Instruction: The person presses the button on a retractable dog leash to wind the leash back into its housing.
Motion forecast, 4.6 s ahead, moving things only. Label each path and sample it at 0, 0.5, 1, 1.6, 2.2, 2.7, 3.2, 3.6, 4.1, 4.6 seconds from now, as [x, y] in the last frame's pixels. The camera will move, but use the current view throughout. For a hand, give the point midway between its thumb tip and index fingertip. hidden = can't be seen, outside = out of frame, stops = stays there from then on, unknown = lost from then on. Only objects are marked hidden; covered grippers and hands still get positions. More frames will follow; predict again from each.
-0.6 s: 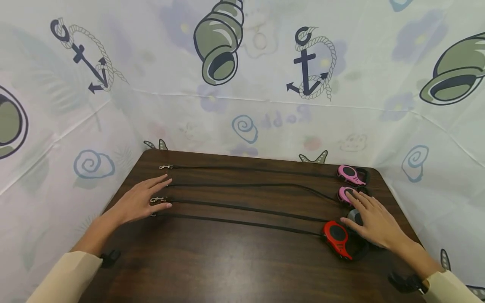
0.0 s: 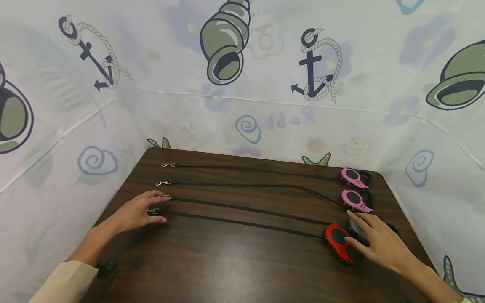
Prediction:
red retractable dog leash: [339, 238] [339, 238] [339, 238] [338, 238] [339, 237] [340, 235] [340, 232] [342, 230] [346, 228] [348, 229]
left hand: [163, 209] [161, 212] [159, 213] [156, 212] [155, 213] [154, 210] [152, 208] [152, 203] [154, 199] [154, 195]
right hand: [340, 226] [339, 240] [332, 247] [334, 250] [336, 247] [337, 240] [337, 233] [342, 226] [353, 217] unknown

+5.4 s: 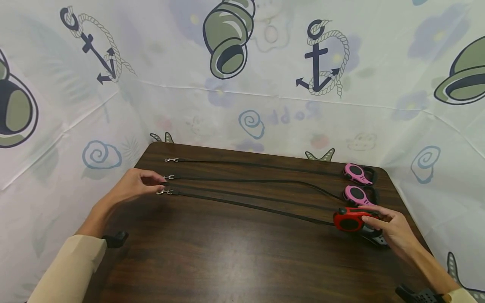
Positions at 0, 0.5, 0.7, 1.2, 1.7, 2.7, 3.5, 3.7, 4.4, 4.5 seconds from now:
red retractable dog leash: [350, 221] [345, 219] [343, 218] [336, 216] [328, 213] [309, 210] [287, 212] [282, 213] [269, 221] [266, 221]
left hand: [159, 186] [165, 186] [169, 186] [178, 186] [184, 187] [200, 192] [212, 201] [215, 204] [225, 213] [228, 214]
right hand: [354, 212] [349, 211] [345, 210] [339, 208] [331, 205] [311, 202] [290, 204] [285, 206] [271, 213] [269, 214]

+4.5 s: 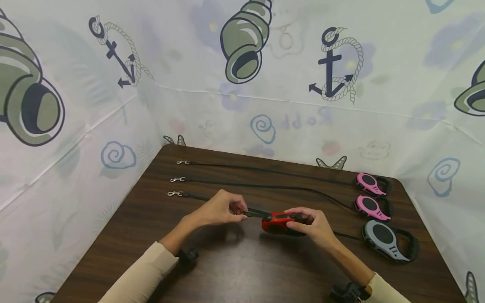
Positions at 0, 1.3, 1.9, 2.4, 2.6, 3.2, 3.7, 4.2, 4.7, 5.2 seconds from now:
red retractable dog leash: [277, 224] [275, 228] [275, 232] [279, 233] stops
left hand: [239, 216] [252, 222] [253, 222] [256, 225] [256, 226] [256, 226] [250, 217] [232, 204] [211, 195] [196, 191]
right hand: [280, 218] [277, 218] [278, 220] [283, 222] [283, 223] [283, 223] [293, 220] [313, 221] [336, 221] [354, 225]

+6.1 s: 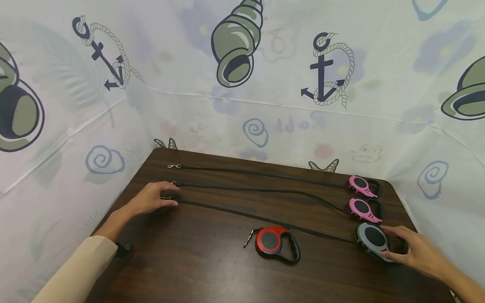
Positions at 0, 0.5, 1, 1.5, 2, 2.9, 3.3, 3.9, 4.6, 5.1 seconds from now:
grey retractable dog leash: [374, 237] [374, 237] [374, 237] [373, 236] [374, 235] [378, 228] [379, 224] [379, 228] stops
right hand: [373, 242] [377, 248] [374, 250] [374, 249] [376, 248] [380, 235] [383, 228] [386, 225] [388, 224] [395, 222]

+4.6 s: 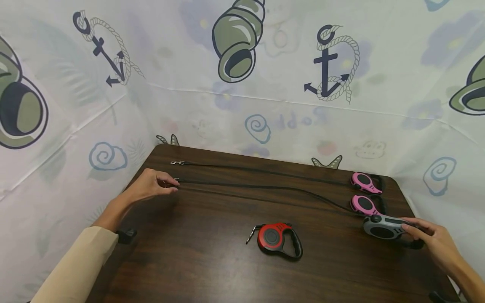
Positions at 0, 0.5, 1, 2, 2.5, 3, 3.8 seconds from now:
grey retractable dog leash: [383, 227] [385, 227] [385, 228] [375, 226] [365, 223] [354, 217] [335, 211]
left hand: [171, 188] [171, 189] [170, 186] [176, 184] [179, 182] [187, 182] [199, 183]
right hand: [391, 222] [399, 220] [399, 220] [381, 218] [373, 215] [360, 209] [341, 203]

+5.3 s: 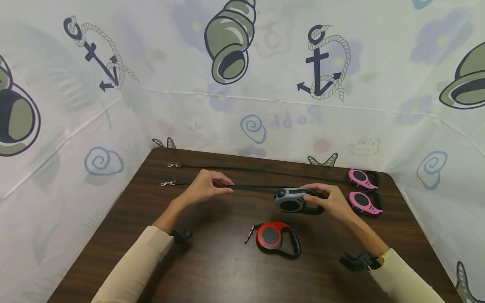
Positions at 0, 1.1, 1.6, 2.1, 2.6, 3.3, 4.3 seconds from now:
grey retractable dog leash: [292, 201] [272, 201] [271, 201] [272, 203] [274, 203] [274, 206] [274, 207]
left hand: [226, 189] [245, 194] [249, 195] [252, 196] [254, 195] [254, 202] [234, 194]
right hand: [297, 192] [276, 193] [275, 192] [277, 191] [278, 192] [277, 197] [294, 198]

